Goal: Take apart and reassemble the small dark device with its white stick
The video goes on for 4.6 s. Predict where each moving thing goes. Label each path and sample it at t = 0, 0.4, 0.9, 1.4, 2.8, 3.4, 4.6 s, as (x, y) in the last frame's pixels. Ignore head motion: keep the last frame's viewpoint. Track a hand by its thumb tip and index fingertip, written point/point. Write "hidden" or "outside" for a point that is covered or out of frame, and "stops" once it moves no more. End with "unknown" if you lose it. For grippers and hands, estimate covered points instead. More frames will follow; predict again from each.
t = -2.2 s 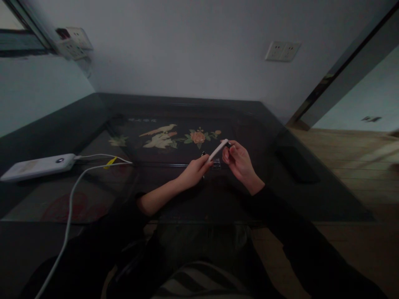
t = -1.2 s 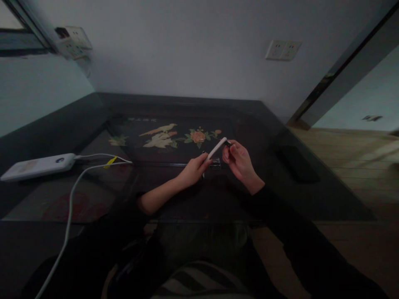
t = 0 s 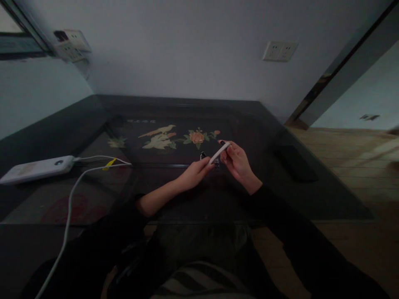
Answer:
flat white stick: (218, 154) (212, 149) (218, 154) (213, 149) (215, 152) (212, 149) (198, 142)
left hand: (214, 166)/(211, 171) (210, 161)/(206, 167) (213, 165)/(211, 170) (210, 161)/(206, 167) (212, 164)/(209, 169) (209, 161)/(206, 166) (201, 147)/(202, 154)

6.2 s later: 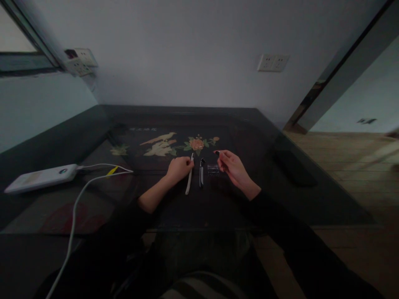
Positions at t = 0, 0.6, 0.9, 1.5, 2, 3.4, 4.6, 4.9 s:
flat white stick: (190, 174) (192, 172) (193, 172) (192, 179) (191, 186) stops
small dark device: (217, 153) (216, 154) (216, 154) (209, 163) (207, 163) (208, 165) stops
left hand: (192, 162)/(190, 169) (193, 160)/(190, 166) (194, 158)/(190, 163) (207, 170)/(211, 165) (208, 168)/(209, 166) (205, 166)/(204, 165) (206, 170)/(207, 165) (206, 172)/(207, 168)
right hand: (219, 152)/(216, 154) (217, 153)/(215, 155) (218, 154)/(215, 155) (207, 166)/(208, 165) (207, 169)/(207, 167) (211, 166)/(210, 168) (213, 163)/(214, 166) (213, 164)/(214, 166)

